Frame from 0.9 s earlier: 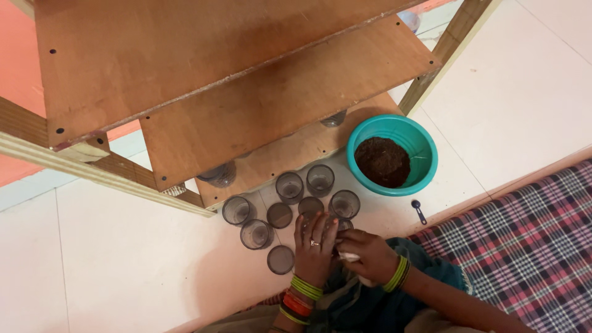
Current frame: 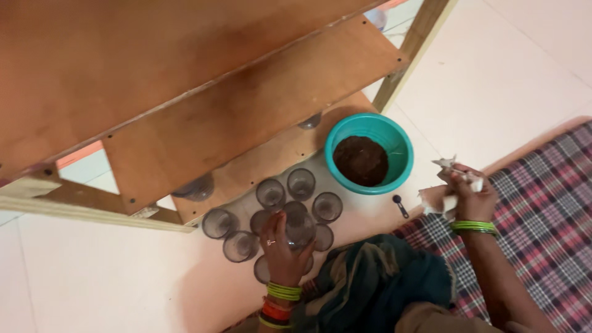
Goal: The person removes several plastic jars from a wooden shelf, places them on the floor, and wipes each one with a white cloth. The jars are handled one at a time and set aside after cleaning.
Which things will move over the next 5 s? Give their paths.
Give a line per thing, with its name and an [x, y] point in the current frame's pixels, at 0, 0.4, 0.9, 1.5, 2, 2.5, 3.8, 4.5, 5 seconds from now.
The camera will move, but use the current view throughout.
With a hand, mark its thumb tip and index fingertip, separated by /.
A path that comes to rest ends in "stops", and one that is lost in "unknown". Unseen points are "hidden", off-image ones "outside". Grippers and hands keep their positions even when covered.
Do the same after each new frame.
white cloth: [458, 180] [433, 183] [421, 185] [388, 206] hidden hidden [378, 211] stops
small dark measuring spoon: [401, 205] [401, 205] [401, 205] [401, 205] [401, 205] hidden hidden hidden [429, 185]
right hand: [455, 175]/[455, 168] [429, 191]/[431, 177] [410, 205]/[415, 183] [389, 217]/[380, 201] [356, 232]/[345, 217] [401, 198]/[391, 183] [424, 208]/[425, 202] [427, 205]/[440, 201] [426, 185]/[428, 180]

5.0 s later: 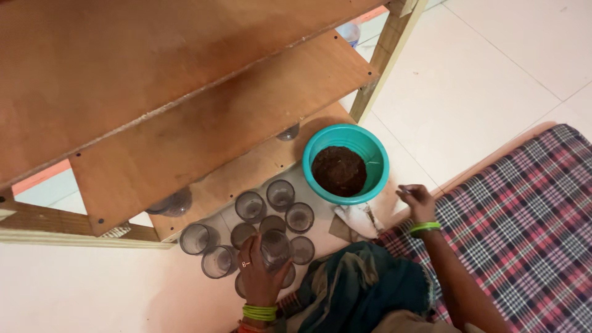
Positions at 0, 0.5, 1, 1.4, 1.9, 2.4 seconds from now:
clear grey plastic jar: [275, 248] [270, 251] [270, 250] [267, 249] [268, 248] [263, 247]
white cloth: [358, 219] [344, 218] [398, 195] stops
teal bowl of brown powder: [345, 164] [345, 164] [345, 164] [350, 164] [343, 199] [331, 207]
left hand: [291, 260]/[258, 233] [287, 263]/[249, 240] [286, 263]/[250, 238] [285, 260]/[248, 238] [285, 259]/[249, 236] [282, 258]/[244, 235]
right hand: [402, 191]/[404, 186] [352, 231]/[350, 208] [401, 189]/[413, 171] [362, 206]/[358, 194] [334, 237]/[333, 233] [338, 220]/[344, 230]

